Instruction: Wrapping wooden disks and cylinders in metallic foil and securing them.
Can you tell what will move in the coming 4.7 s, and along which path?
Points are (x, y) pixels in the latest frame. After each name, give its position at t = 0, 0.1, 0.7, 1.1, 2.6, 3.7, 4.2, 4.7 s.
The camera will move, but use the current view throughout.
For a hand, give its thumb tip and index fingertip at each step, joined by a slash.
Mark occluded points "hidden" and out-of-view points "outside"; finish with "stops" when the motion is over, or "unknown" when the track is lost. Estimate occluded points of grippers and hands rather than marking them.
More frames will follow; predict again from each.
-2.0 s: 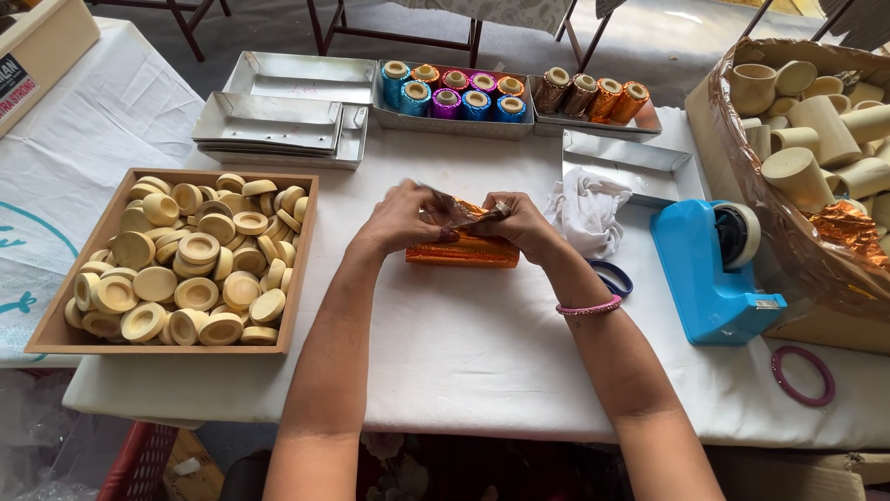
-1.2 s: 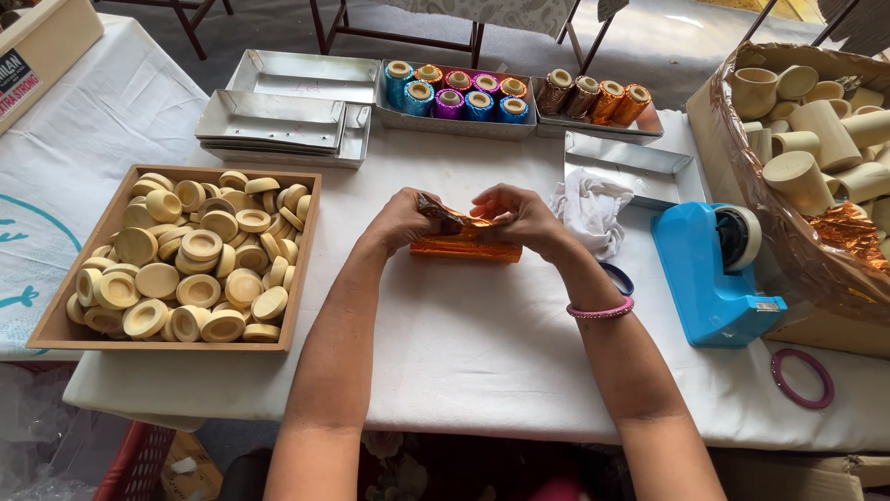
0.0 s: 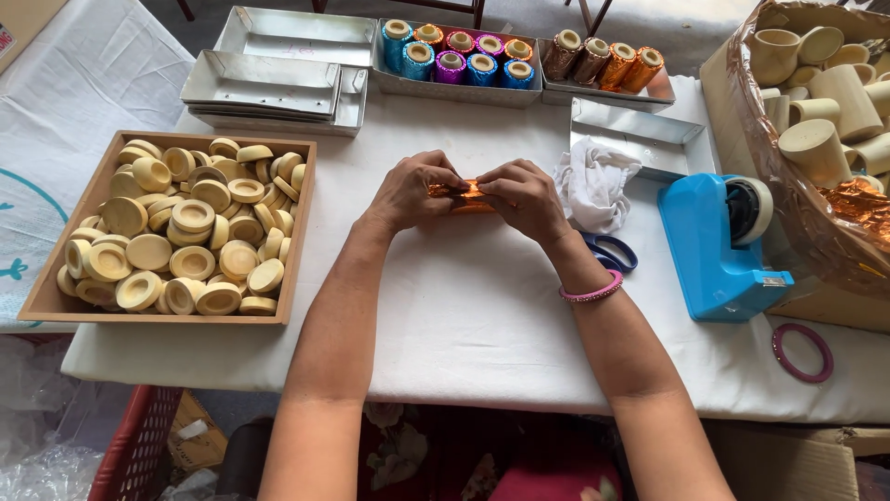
wooden cylinder in orange metallic foil: (470, 196) (466, 193) (477, 176) (486, 181) (481, 186) (474, 182) (457, 153) (468, 168)
left hand: (454, 199)/(462, 189) (453, 196)/(458, 188) (454, 176)/(461, 166) (463, 182)/(466, 174) (458, 197)/(461, 189) (461, 196)/(462, 169) (468, 166)/(393, 116) (476, 188)/(465, 150)
right hand: (480, 195)/(481, 190) (479, 194)/(478, 188) (765, 232)/(780, 239) (797, 254)/(787, 258) (481, 184)/(510, 150) (478, 202)/(478, 177) (460, 187)/(488, 145) (480, 172)/(491, 130)

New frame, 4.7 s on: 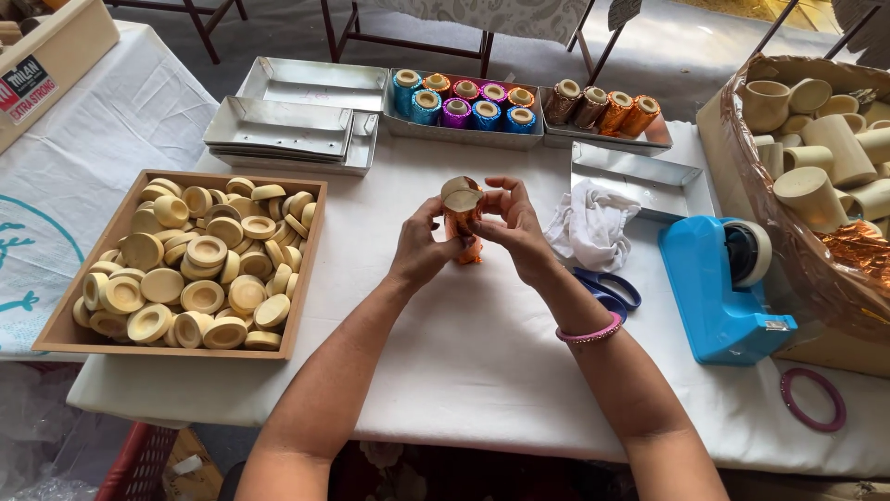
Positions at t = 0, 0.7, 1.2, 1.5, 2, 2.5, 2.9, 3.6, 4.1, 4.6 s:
wooden cylinder in orange metallic foil: (463, 220) (466, 220) (463, 227) (469, 229) (466, 234) (473, 242) (472, 247) (476, 243) stops
left hand: (472, 239)/(460, 202) (465, 219)/(453, 180) (455, 212)/(466, 197) (474, 215)/(461, 186) (465, 218)/(451, 185) (474, 221)/(473, 205) (469, 225)/(472, 211) (475, 225)/(469, 193) (488, 228)/(481, 199) (482, 231)/(469, 196)
right hand: (474, 225)/(486, 184) (484, 200)/(483, 199) (472, 215)/(478, 207) (476, 217)/(483, 205) (493, 211)/(485, 204) (483, 223)/(483, 208) (487, 224)/(482, 215) (489, 227)/(486, 209) (489, 221)/(489, 211) (482, 223)/(490, 197)

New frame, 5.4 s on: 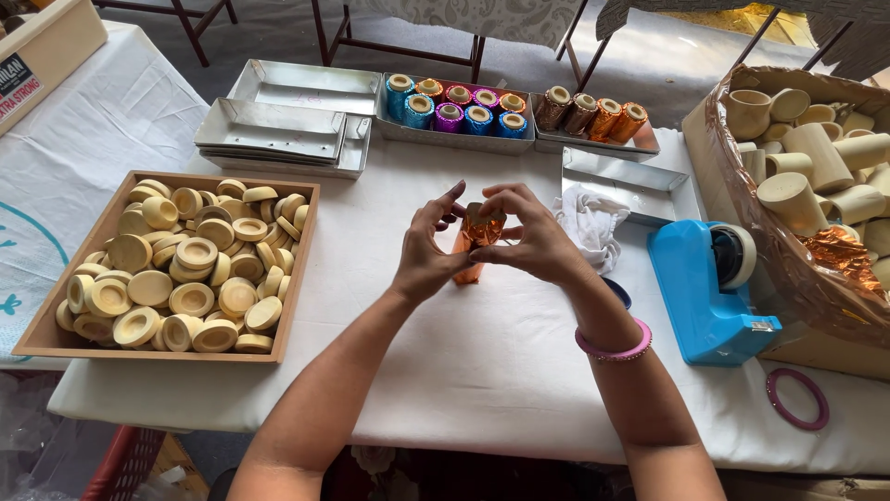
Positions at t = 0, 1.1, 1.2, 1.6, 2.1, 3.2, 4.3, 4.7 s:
left hand: (491, 260)/(464, 188) (493, 248)/(447, 180) (492, 245)/(444, 180) (465, 223)/(449, 196) (475, 231)/(442, 189) (472, 232)/(441, 189) (482, 231)/(478, 221) (477, 229)/(477, 219)
right hand: (473, 254)/(479, 215) (487, 243)/(494, 183) (487, 236)/(495, 182) (487, 226)/(502, 184) (482, 227)/(495, 185) (496, 211)/(493, 193) (490, 229)/(487, 211) (489, 231)/(486, 218)

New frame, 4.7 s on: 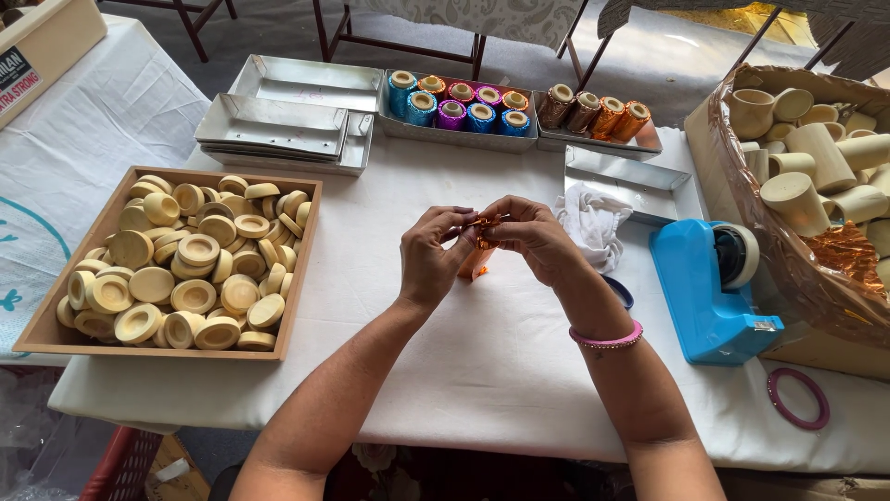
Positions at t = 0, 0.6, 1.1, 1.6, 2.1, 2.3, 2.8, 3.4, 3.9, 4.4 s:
left hand: (477, 228)/(477, 219) (480, 229)/(471, 210) (470, 222)/(470, 209) (477, 227)/(466, 196) (482, 232)/(478, 222) (477, 230)/(479, 223) (484, 232)/(481, 222) (482, 240)/(480, 232) (490, 250)/(488, 228) (493, 243)/(486, 225)
right hand: (489, 230)/(486, 217) (485, 228)/(483, 198) (496, 209)/(487, 199) (488, 222)/(487, 196) (489, 233)/(485, 216) (489, 232)/(486, 221) (503, 229)/(495, 224) (501, 246)/(488, 228) (501, 244)/(491, 226) (584, 255)/(587, 222)

